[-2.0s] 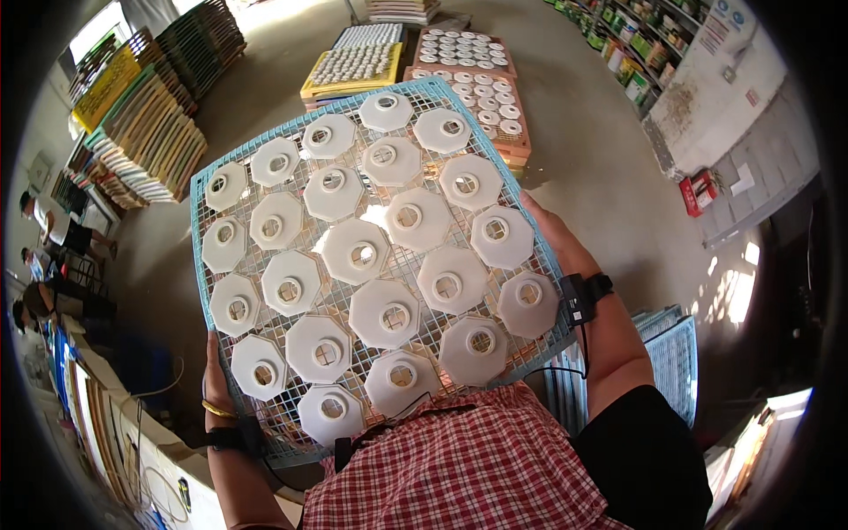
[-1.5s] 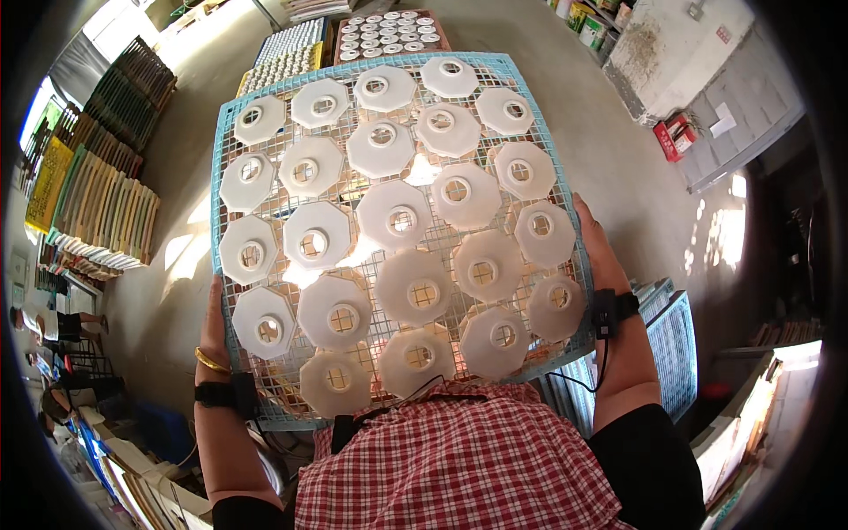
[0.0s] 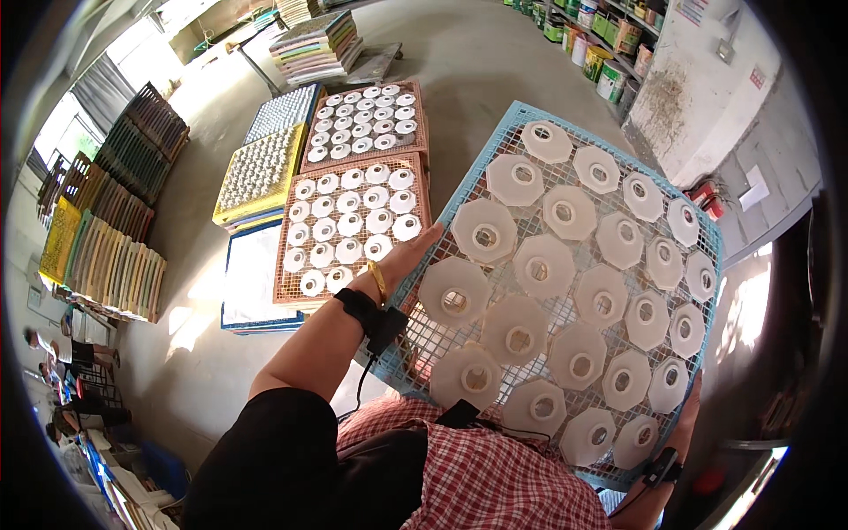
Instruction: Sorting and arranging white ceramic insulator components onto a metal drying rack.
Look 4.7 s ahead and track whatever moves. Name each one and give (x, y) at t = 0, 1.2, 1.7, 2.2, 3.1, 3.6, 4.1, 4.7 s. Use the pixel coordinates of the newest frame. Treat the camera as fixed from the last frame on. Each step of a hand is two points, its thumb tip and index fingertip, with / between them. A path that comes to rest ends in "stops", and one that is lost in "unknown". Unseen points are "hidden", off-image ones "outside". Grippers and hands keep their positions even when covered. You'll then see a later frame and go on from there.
blue mesh rack filled with rows of white octagonal plates: (583, 285) (582, 285) (582, 282) (575, 287) (578, 295) (576, 299) (579, 304) (581, 283)
left hand: (445, 227)/(436, 237) (440, 223)/(442, 231) (434, 211)/(450, 228) (440, 218)/(450, 233) (443, 221)/(451, 234) (438, 226)/(444, 236) (449, 222)/(444, 233) (383, 265)/(407, 288)

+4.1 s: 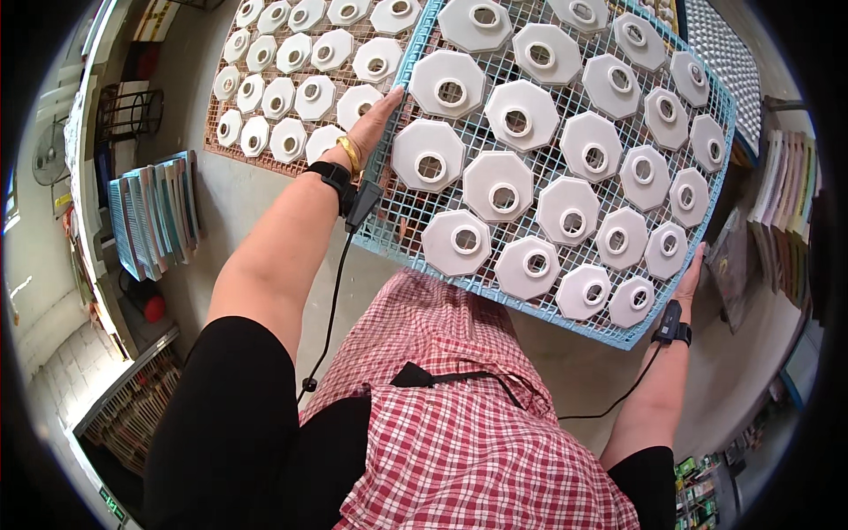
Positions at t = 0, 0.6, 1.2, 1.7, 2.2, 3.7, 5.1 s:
blue mesh rack filled with rows of white octagonal plates: (572, 148) (573, 126) (580, 134) (576, 141) (574, 149) stops
left hand: (397, 88)/(403, 94) (340, 151)/(374, 161) (348, 152)/(382, 174) (316, 201)/(347, 211) (290, 389)/(300, 382) unknown
right hand: (701, 243)/(681, 231) (688, 293)/(664, 277) (674, 307)/(653, 291) (662, 325)/(638, 336) (653, 369)/(639, 375) (223, 262)/(239, 258) (135, 174)/(144, 174)

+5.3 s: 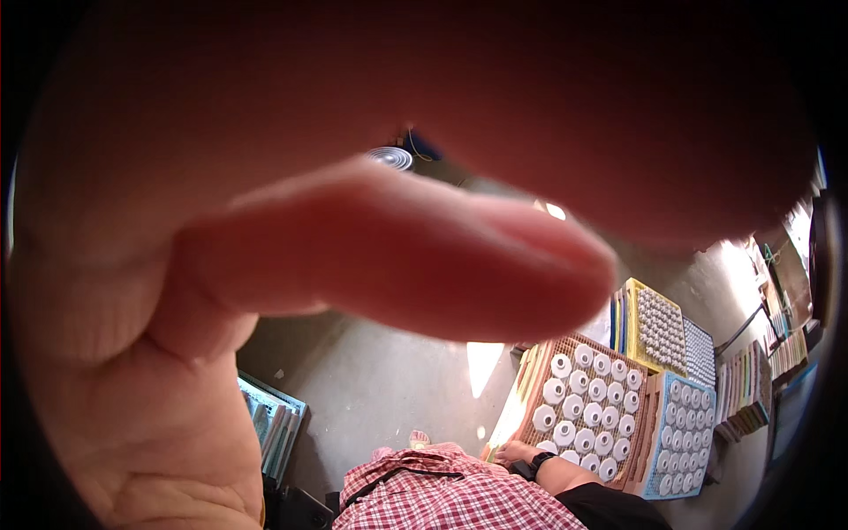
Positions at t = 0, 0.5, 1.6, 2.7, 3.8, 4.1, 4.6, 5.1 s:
light blue mesh drying rack: (174, 424) (174, 424) (174, 424) (167, 423) (131, 248) (203, 177) (249, 132) (238, 123)
left hand: (73, 391)/(74, 140) (238, 156)/(232, 118) (223, 312)/(224, 319) (164, 451)/(185, 445) (114, 321)/(124, 324) (157, 220)/(162, 225) (205, 151)/(207, 158) (206, 140)/(207, 148)
right hand: (491, 454)/(496, 456) (456, 365)/(464, 369) (359, 238)/(362, 241) (159, 328)/(174, 336) (150, 217)/(146, 218) (227, 164)/(226, 162) (277, 123)/(277, 120) (266, 119)/(267, 115)

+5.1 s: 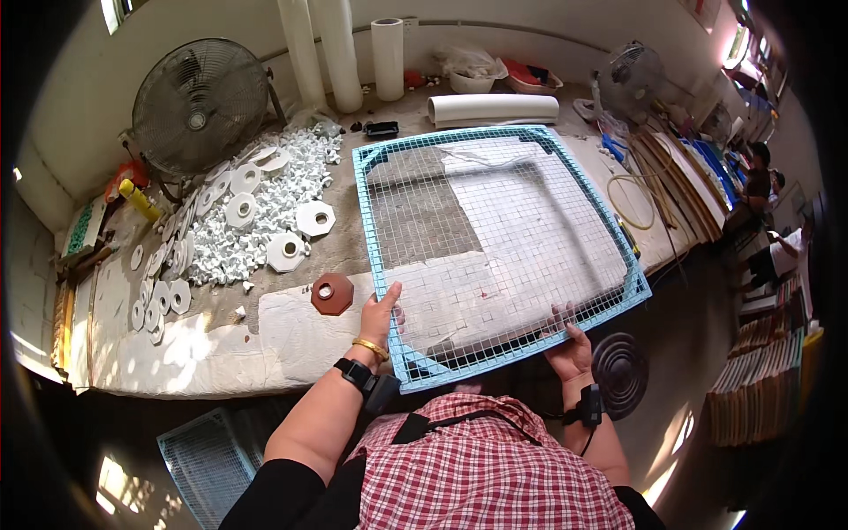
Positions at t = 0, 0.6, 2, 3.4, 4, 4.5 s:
light blue mesh drying rack: (490, 245) (477, 219) (476, 217) (472, 179) stops
left hand: (397, 284)/(393, 300) (401, 230)/(398, 246) (367, 257)/(363, 247) (155, 310)/(131, 297) (149, 325)/(136, 309) (124, 338)/(122, 336)
right hand: (568, 332)/(569, 306) (547, 267)/(532, 270) (527, 277)/(523, 291) (309, 208)/(323, 190) (322, 206)/(329, 196) (327, 205)/(331, 198)

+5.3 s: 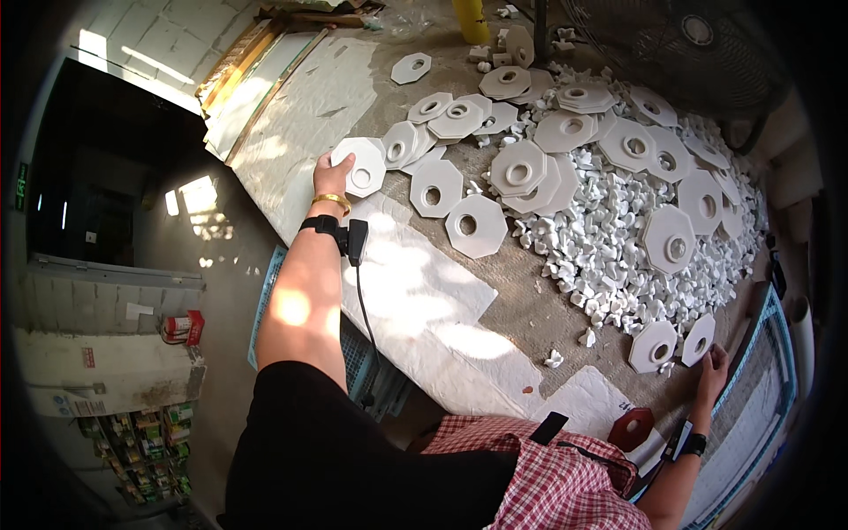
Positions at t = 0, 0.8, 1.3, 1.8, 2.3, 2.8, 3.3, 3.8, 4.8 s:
bunch of white octagonal ceramic plates: (358, 167) (398, 126) (452, 112) (494, 127) (506, 127) (515, 135) (528, 144) (541, 151) (554, 151)
bunch of white octagonal ceramic plates: (698, 339) (698, 339) (698, 339) (698, 339) (698, 339) (698, 339) (695, 338) (656, 343) (679, 207)
left hand: (362, 155)/(349, 149) (390, 113)/(389, 111) (461, 99)/(440, 97) (500, 113)/(471, 102) (520, 110)/(486, 90) (526, 123)/(508, 94) (536, 122)/(520, 109) (545, 134)/(529, 108) (557, 141)/(538, 104)
right hand: (710, 357)/(717, 349) (710, 355)/(717, 348) (712, 349)/(718, 342) (713, 349)/(720, 343) (711, 349)/(718, 342) (712, 333)/(717, 329) (710, 332)/(711, 329) (668, 342)/(683, 322) (692, 197)/(697, 192)

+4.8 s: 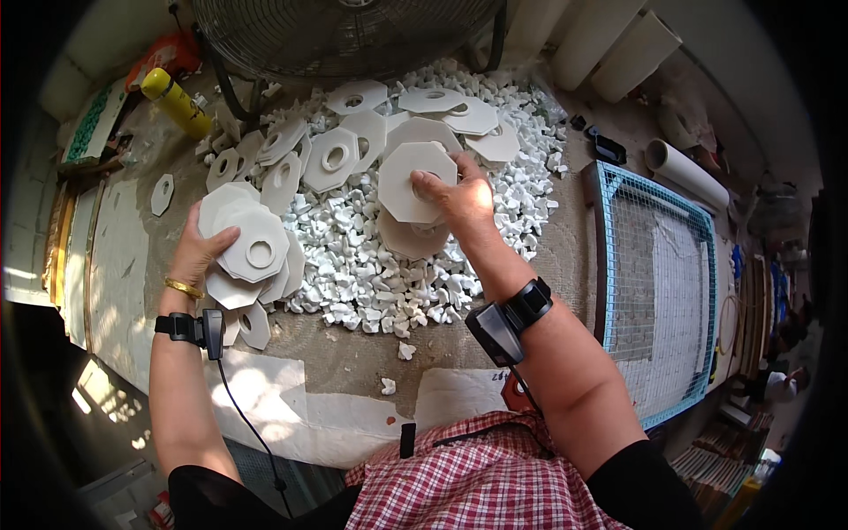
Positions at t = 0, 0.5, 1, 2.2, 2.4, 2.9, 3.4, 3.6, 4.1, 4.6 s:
bunch of white octagonal ceramic plates: (244, 241) (242, 241) (223, 251) (678, 357) (684, 356) (683, 356) (712, 385) stops
bunch of white octagonal ceramic plates: (417, 188) (411, 184) (425, 179) (693, 345) (691, 330) (685, 333) stops
left hand: (238, 231)/(217, 198) (234, 230)/(212, 199) (200, 244)/(198, 213) (702, 366)/(698, 341) (708, 361)/(706, 337) (701, 364)/(709, 327) (730, 392)/(736, 378) (731, 408)/(737, 394) (775, 375)/(771, 364) (647, 419)/(646, 411)
right hand: (413, 176)/(428, 159) (408, 171)/(426, 154) (437, 166)/(445, 150) (716, 361)/(716, 352) (715, 351)/(716, 339) (714, 389)/(718, 377) (713, 423)/(712, 415) (723, 419)/(721, 409) unknown

